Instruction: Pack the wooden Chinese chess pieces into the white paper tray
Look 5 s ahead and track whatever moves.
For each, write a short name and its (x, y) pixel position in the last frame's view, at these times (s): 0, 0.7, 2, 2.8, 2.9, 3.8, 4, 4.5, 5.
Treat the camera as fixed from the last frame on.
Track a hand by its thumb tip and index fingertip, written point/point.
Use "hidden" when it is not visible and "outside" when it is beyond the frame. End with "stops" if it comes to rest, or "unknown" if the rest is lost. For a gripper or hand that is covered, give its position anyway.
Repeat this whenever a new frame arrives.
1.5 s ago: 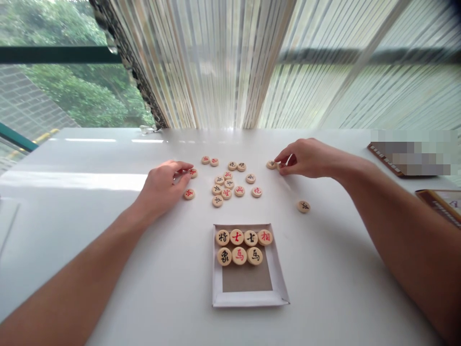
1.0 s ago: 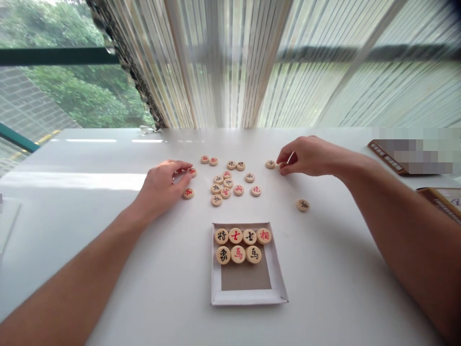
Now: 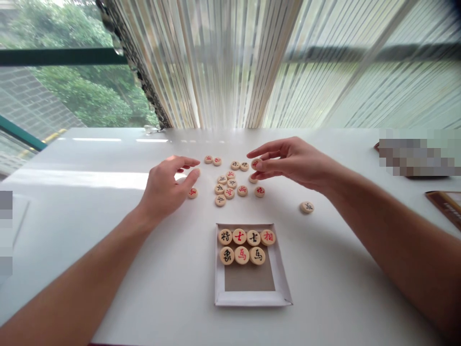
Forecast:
wooden chess piece with red chariot character: (256, 163) (229, 189) (224, 184) (223, 185) (226, 186) (225, 189) (227, 191) (224, 194) (223, 189)
left hand: (200, 171)/(200, 165) (229, 193)/(226, 193) (228, 188)/(228, 179) (231, 199)/(227, 177) (232, 202)/(230, 179) (231, 202)/(229, 183) (232, 203)/(231, 185) (233, 203)/(232, 187) (229, 200)/(225, 183)
right hand: (250, 170)/(248, 161) (228, 191)/(222, 182) (225, 183)/(227, 185) (220, 198)/(219, 184) (219, 201)/(222, 187) (222, 200)/(223, 194) (220, 212)/(227, 198) (219, 206)/(223, 202) (221, 205)/(216, 191)

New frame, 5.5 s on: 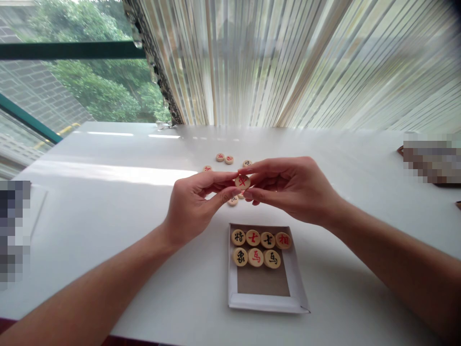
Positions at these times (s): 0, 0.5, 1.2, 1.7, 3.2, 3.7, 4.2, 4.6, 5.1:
wooden chess piece with red chariot character: (243, 182) (243, 184) (246, 193) (243, 190) (246, 193) (243, 192) (245, 192) (245, 192) (258, 215)
left hand: (241, 192)/(240, 176) (242, 191)/(242, 182) (248, 203)/(250, 186) (248, 203)/(248, 183) (251, 205)/(248, 187) (246, 196)/(244, 189) (247, 199)/(248, 193) (249, 198)/(248, 189) (257, 221)/(261, 215)
right hand: (243, 202)/(237, 178) (242, 197)/(235, 185) (236, 210)/(246, 202) (242, 188)/(248, 200) (240, 208)/(248, 204) (246, 201)/(239, 193) (248, 211)/(241, 201) (248, 202)/(243, 204) (261, 233)/(256, 222)

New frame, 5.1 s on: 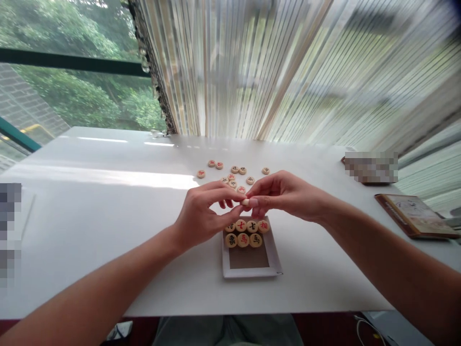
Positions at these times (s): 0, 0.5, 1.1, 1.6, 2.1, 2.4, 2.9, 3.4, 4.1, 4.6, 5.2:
wooden chess piece with red chariot character: (246, 203) (268, 240) (271, 244) (269, 243) stops
wooden chess piece with red chariot character: (212, 163) (212, 163) (212, 163) (212, 163) (212, 163) (212, 163) (212, 163) (212, 163) (239, 168) (267, 172) (263, 191)
left hand: (245, 207)/(248, 203) (238, 220)/(252, 209) (236, 214)/(246, 209) (238, 215)/(246, 212) (238, 215)/(246, 213) (237, 214)/(246, 213) (215, 179)/(220, 182) (209, 178)/(214, 176) (213, 181)/(218, 182) (215, 181)/(220, 181) (264, 193)/(261, 191)
right hand: (249, 212)/(244, 208) (268, 252)/(262, 242) (275, 250)/(272, 250) (273, 249)/(270, 250) (272, 244)/(267, 247) (273, 244)/(267, 248) (271, 215)/(274, 222) (225, 166)/(222, 163) (216, 166)/(210, 168) (259, 173)/(259, 168) (263, 196)/(254, 186)

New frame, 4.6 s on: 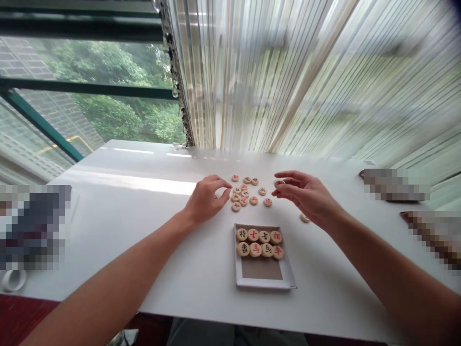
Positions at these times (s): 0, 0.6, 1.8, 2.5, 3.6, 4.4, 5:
wooden chess piece with red chariot character: (279, 184) (279, 201) (278, 205) stops
left hand: (228, 190)/(233, 190) (276, 204)/(273, 201) (275, 217)/(274, 210) (276, 217)/(276, 211) (279, 223)/(276, 208) (279, 216)/(279, 201) (281, 220)/(279, 200)
right hand: (271, 184)/(271, 179) (275, 206)/(267, 196) (273, 215)/(272, 204) (273, 215)/(272, 206) (270, 220)/(268, 204) (277, 211)/(267, 210) (275, 215)/(265, 201)

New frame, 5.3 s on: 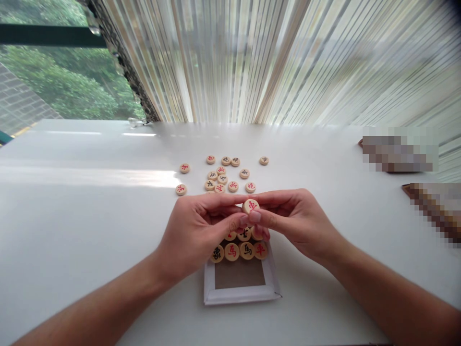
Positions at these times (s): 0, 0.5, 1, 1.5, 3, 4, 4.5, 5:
wooden chess piece with red chariot character: (251, 207) (250, 215) (251, 208) (256, 216) (252, 217) (249, 204) (251, 205) (253, 213)
left hand: (256, 223)/(258, 193) (255, 227)/(261, 213) (252, 225)/(255, 199) (253, 226)/(260, 209) (251, 228)/(261, 214) (245, 214)/(246, 201) (249, 215)/(250, 198) (251, 226)/(258, 203)
right hand: (246, 227)/(239, 197) (244, 225)/(246, 223) (251, 217)/(237, 201) (247, 240)/(252, 222) (246, 230)/(244, 221) (251, 215)/(247, 200) (250, 216)/(243, 198) (246, 222)/(244, 225)

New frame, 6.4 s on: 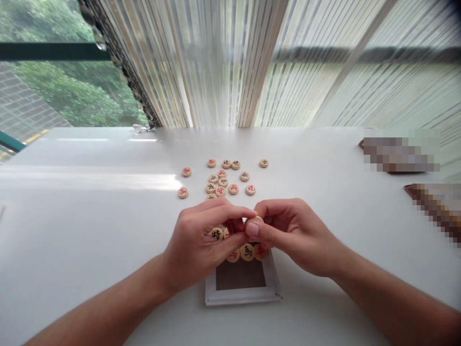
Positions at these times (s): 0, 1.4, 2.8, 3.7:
wooden chess piece with red chariot character: (255, 223) (266, 241) (264, 253) (261, 254)
left hand: (251, 229)/(258, 217) (226, 210)/(244, 211) (231, 212)/(247, 218) (223, 202)/(238, 204)
right hand: (241, 239)/(254, 241) (273, 248)/(265, 245) (273, 258)/(265, 263) (269, 212)/(273, 219)

